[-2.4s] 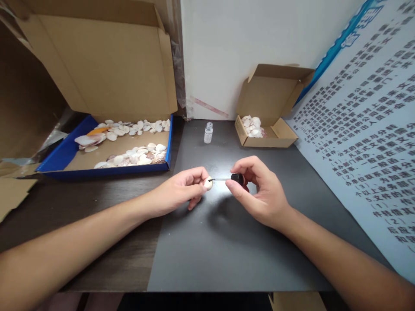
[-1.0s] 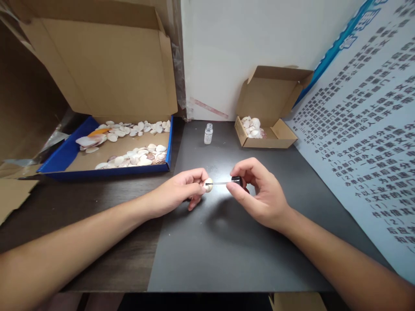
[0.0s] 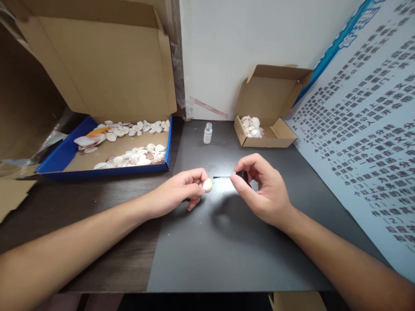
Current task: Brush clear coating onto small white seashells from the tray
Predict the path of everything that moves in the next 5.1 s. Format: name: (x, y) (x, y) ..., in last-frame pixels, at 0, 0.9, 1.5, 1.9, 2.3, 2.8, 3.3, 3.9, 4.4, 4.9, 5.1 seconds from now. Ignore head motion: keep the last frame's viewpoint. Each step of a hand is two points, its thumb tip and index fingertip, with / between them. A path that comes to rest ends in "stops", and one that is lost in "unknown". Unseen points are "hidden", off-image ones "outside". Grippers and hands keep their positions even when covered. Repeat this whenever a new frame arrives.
applicator brush with black cap: (230, 177) (223, 181) (228, 183) (224, 185) (224, 185) (232, 182) (225, 187) (226, 185) (228, 184) (225, 185) (231, 183)
right hand: (231, 179)/(237, 177) (228, 184)/(234, 179) stops

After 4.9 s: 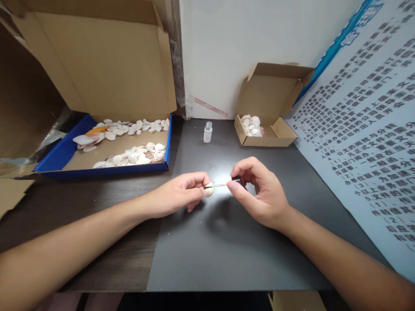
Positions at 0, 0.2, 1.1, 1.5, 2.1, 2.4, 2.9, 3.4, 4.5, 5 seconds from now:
applicator brush with black cap: (225, 184) (231, 182) (233, 187) (232, 184) (230, 187) (227, 185) (228, 185) (229, 183) (229, 183) (227, 186)

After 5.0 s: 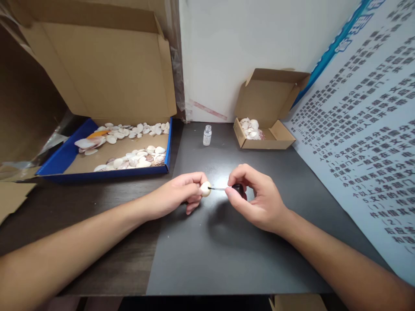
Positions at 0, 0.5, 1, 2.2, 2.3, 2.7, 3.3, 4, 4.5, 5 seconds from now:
small white seashell: (205, 188) (204, 183) (205, 185) (206, 185) (205, 186) (205, 185) (206, 185) (206, 185) (205, 184) (202, 181)
applicator brush with black cap: (226, 189) (229, 185) (227, 182) (224, 184) (227, 182) (227, 179) (228, 183) (222, 182) (224, 186) (222, 186)
left hand: (207, 193)/(201, 194) (204, 188)/(200, 188) (207, 187)/(201, 189) (209, 188)/(203, 190) (209, 187)/(203, 190) (211, 185)/(203, 190) (206, 186)/(203, 189) (204, 188)/(203, 189) (204, 186)/(201, 189) (201, 183)/(197, 185)
right hand: (228, 189)/(233, 189) (227, 187)/(233, 189) (226, 187)/(231, 185) (231, 187)/(225, 187) (233, 185)/(227, 185) (234, 184)/(227, 182) (235, 186)/(228, 186) (232, 187)/(224, 185) (232, 187)/(224, 188) (230, 189)/(223, 190)

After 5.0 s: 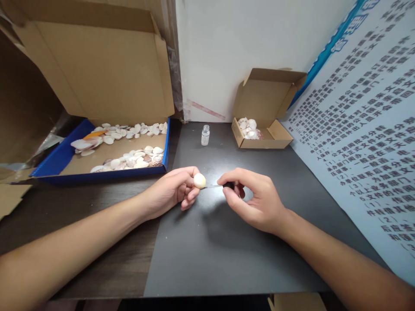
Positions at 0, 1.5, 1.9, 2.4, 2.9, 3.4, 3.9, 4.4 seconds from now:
applicator brush with black cap: (219, 186) (223, 182) (217, 183) (224, 183) (219, 181) (219, 181) (222, 179) (225, 175)
left hand: (199, 183)/(195, 185) (200, 185)/(197, 186) (200, 189)/(195, 189) (200, 191)/(197, 190) (201, 189)/(197, 189) (202, 189)/(198, 189) (202, 187)/(198, 188) (209, 190)/(201, 190)
right hand: (228, 189)/(221, 190) (229, 184)/(221, 184) (226, 187)/(219, 183) (228, 186)/(224, 186) (226, 183)/(223, 181) (225, 185)/(222, 181) (226, 185)/(222, 182) (228, 182)/(224, 179)

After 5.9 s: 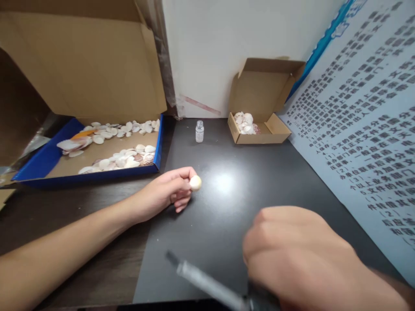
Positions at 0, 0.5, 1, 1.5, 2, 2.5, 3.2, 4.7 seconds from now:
small white seashell: (195, 182) (196, 182) (196, 181) (196, 178) (193, 169) stops
applicator brush with black cap: (224, 292) (221, 236) (219, 203) (218, 182) (217, 162) (215, 171) (218, 171) (214, 177)
left hand: (195, 187)/(192, 188) (197, 186)/(194, 188) (197, 187)/(193, 187) (198, 183)/(194, 184) (194, 173)/(192, 172) stops

